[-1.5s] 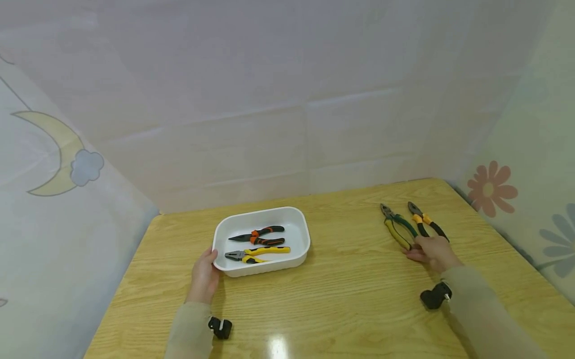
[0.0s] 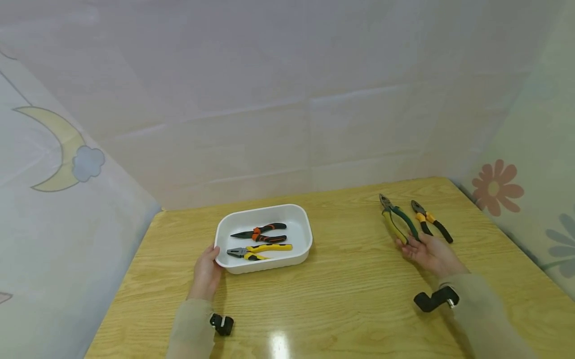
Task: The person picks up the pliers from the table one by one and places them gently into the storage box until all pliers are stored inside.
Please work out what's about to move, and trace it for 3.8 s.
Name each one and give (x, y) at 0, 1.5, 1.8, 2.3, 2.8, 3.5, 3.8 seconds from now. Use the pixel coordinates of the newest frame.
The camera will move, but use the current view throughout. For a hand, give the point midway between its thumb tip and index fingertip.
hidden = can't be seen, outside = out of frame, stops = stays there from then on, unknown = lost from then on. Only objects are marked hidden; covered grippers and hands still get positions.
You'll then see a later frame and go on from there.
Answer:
green and yellow handled pliers: (395, 214) (351, 210) (339, 210) (323, 212) (308, 215) (289, 220) (284, 221)
right hand: (420, 233) (380, 225) (369, 224) (353, 223) (338, 222) (320, 220) (314, 220)

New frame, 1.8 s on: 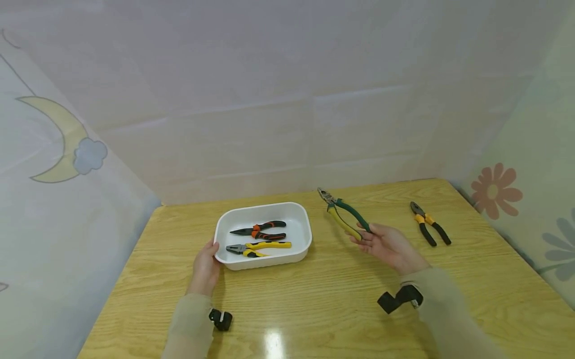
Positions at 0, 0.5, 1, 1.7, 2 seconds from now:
green and yellow handled pliers: (340, 209) (323, 211) (308, 214) (289, 218) (283, 220)
right hand: (369, 224) (353, 222) (338, 222) (320, 219) (314, 218)

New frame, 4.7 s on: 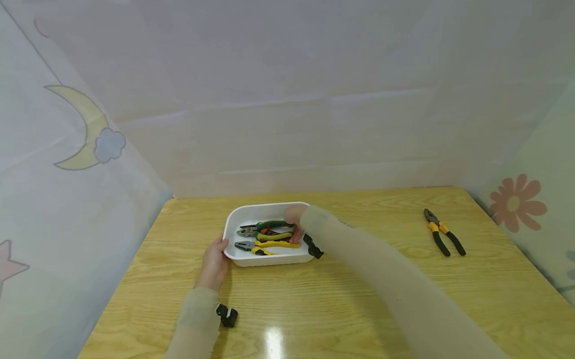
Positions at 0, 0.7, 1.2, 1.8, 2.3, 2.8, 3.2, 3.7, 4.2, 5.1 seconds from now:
right hand: (296, 221) (301, 216) (308, 212) (325, 216) (340, 218) (353, 220) (362, 223) (375, 227) (387, 233) (412, 238)

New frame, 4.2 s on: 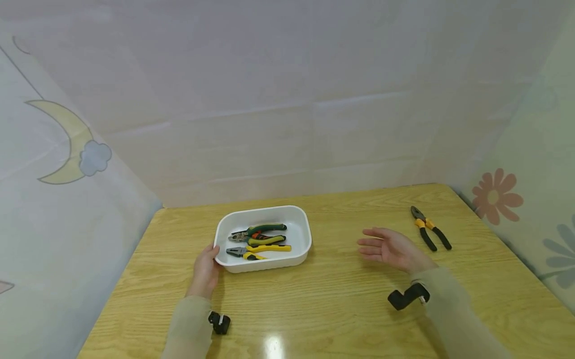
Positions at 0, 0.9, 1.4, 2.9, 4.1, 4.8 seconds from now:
right hand: (375, 231) (399, 235) (411, 236) (450, 244) (438, 247) (457, 239)

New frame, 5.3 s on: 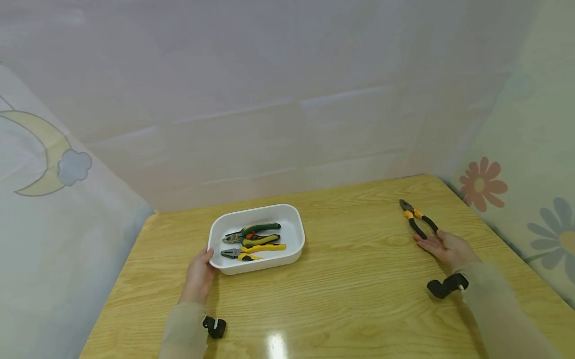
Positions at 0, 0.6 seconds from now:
black and orange-yellow handled pliers: (417, 217) (404, 216)
right hand: (445, 234) (431, 231)

